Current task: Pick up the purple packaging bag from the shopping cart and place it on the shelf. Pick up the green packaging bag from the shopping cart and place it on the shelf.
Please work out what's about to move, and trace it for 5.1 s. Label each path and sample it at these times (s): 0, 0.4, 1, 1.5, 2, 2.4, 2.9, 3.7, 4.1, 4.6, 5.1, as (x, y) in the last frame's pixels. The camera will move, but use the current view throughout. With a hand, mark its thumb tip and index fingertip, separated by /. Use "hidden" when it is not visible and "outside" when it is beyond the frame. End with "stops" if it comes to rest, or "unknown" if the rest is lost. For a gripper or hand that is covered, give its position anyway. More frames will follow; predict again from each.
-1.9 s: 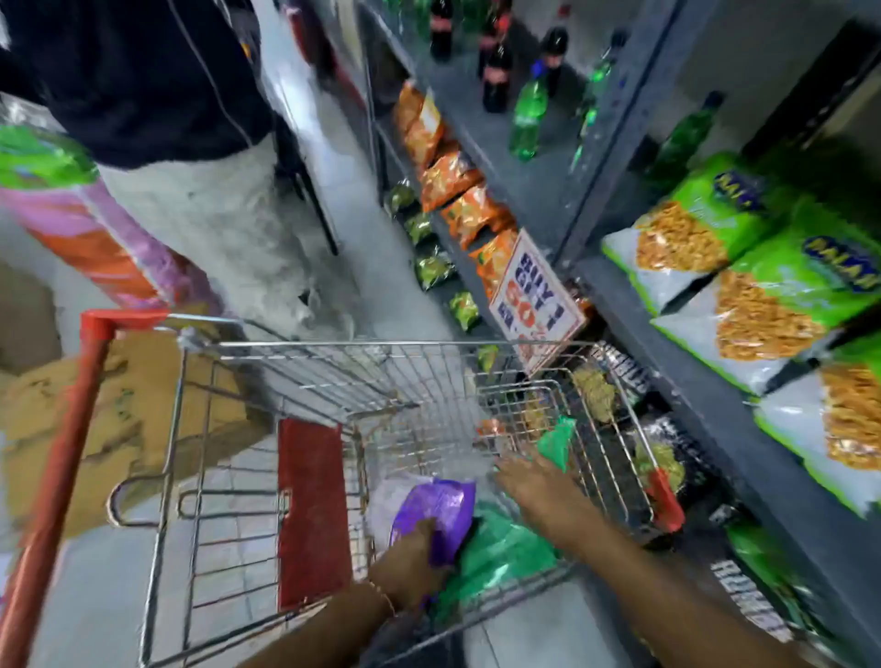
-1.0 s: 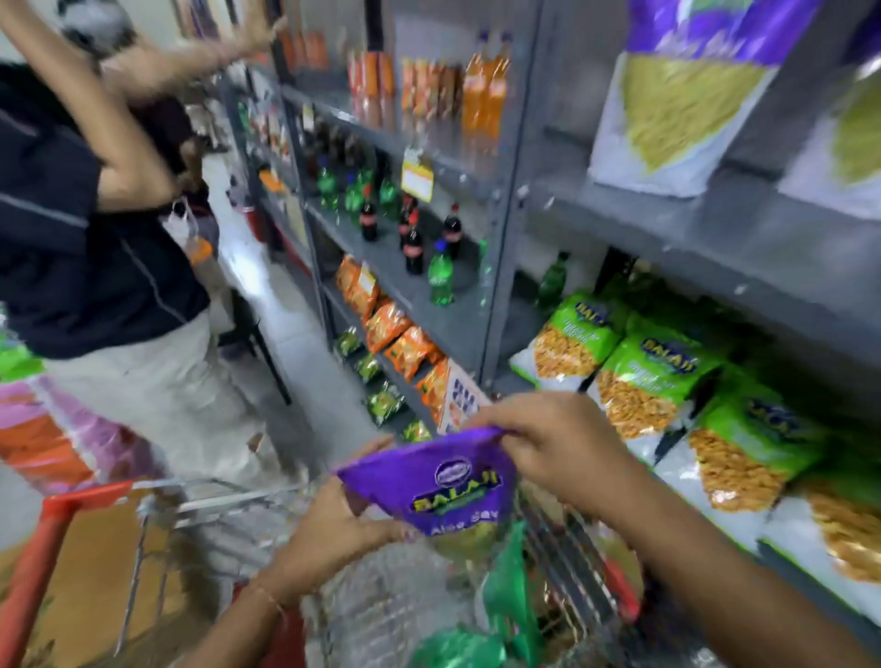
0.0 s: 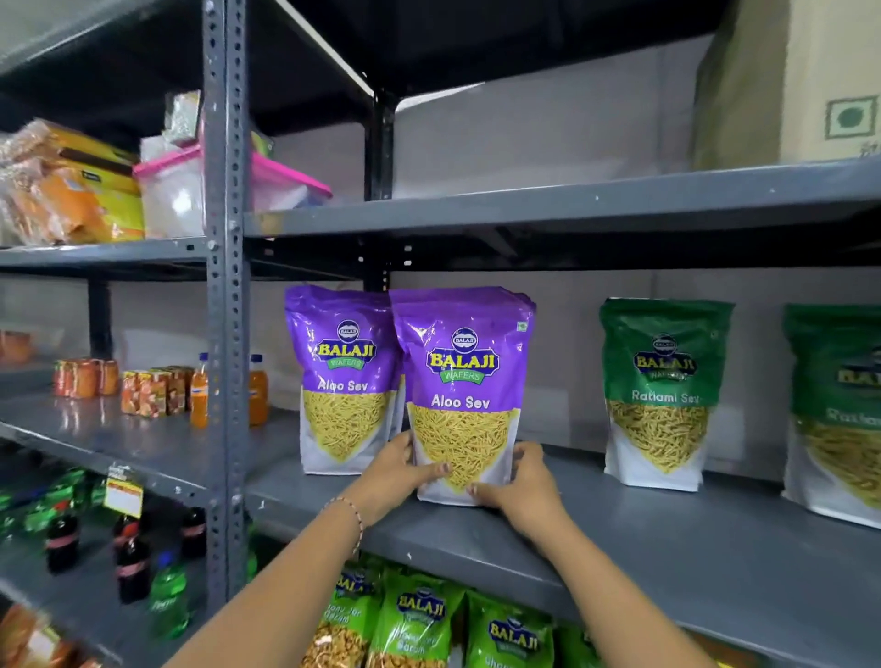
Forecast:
green Balaji Ratlami Sev bag: hidden hidden outside outside (596, 413) (622, 415) (598, 430) stops
green Balaji Ratlami Sev bag: outside outside outside outside outside outside outside outside outside (722, 439) (842, 443)
left hand: (448, 477)/(440, 442) (368, 603)/(341, 534) outside outside (619, 540)/(589, 456) (620, 510)/(610, 451) outside outside outside (730, 558)/(670, 460) (875, 525)/(783, 483)
right hand: (469, 493)/(505, 459) (439, 534)/(459, 473) outside outside (652, 552)/(681, 477) (655, 510)/(681, 464) outside outside outside (792, 624)/(815, 492) (879, 555)/outside

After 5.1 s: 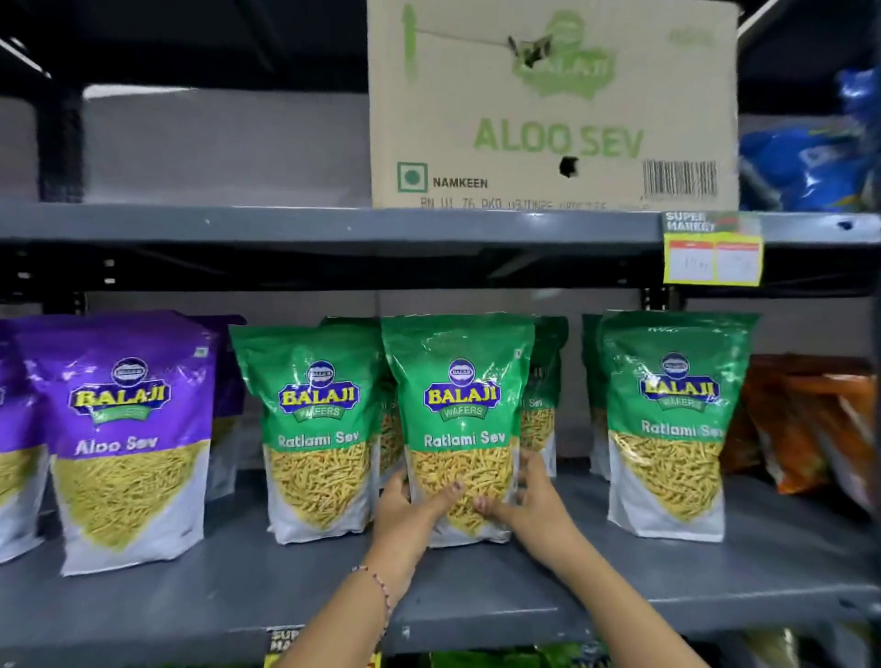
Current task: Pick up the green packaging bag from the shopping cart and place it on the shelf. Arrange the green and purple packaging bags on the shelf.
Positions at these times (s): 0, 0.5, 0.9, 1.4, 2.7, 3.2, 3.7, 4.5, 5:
purple Balaji Aloo Sev bag: (127, 441) (127, 441) (127, 441) (127, 441) (127, 441) (127, 441) (127, 441) (154, 435) (154, 434)
green Balaji Ratlami Sev bag: (315, 432) (315, 432) (315, 432) (315, 432) (345, 439) (362, 429) (370, 430) (343, 433) (343, 433)
green Balaji Ratlami Sev bag: (461, 427) (459, 423) (503, 420) (516, 421) (526, 423) stops
left hand: (470, 488)/(433, 467) (456, 492)/(423, 485) (489, 530)/(464, 483) (492, 541)/(479, 484) (329, 489)/(337, 471) (344, 495)/(345, 465) (354, 492)/(334, 459) (148, 499)/(131, 477) (191, 472)/(154, 433)
right hand: (476, 510)/(503, 457) (485, 493)/(511, 445) (530, 463)/(557, 435) (545, 455)/(570, 431) (362, 519)/(388, 465) (384, 491)/(408, 460) (400, 484)/(418, 463) (149, 543)/(195, 474) (319, 492)/(322, 471)

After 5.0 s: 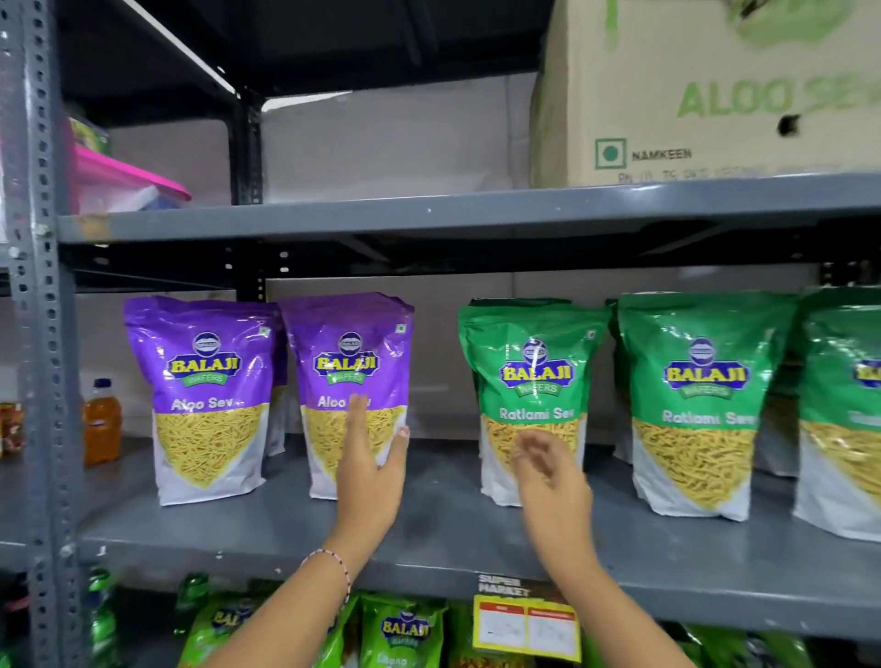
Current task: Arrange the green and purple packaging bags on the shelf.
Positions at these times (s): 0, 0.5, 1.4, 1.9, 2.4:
green Balaji Ratlami Sev bag: (699, 406) (699, 406) (699, 406) (677, 404) (689, 407)
left hand: (401, 430)/(367, 396) (489, 395)/(490, 396) (591, 391)/(594, 387) (629, 382)/(624, 381) (640, 397)/(651, 399)
right hand: (514, 457)/(515, 438) (590, 473)/(584, 474) (773, 451)/(763, 447) (769, 502)/(777, 511) (782, 494)/(788, 507)

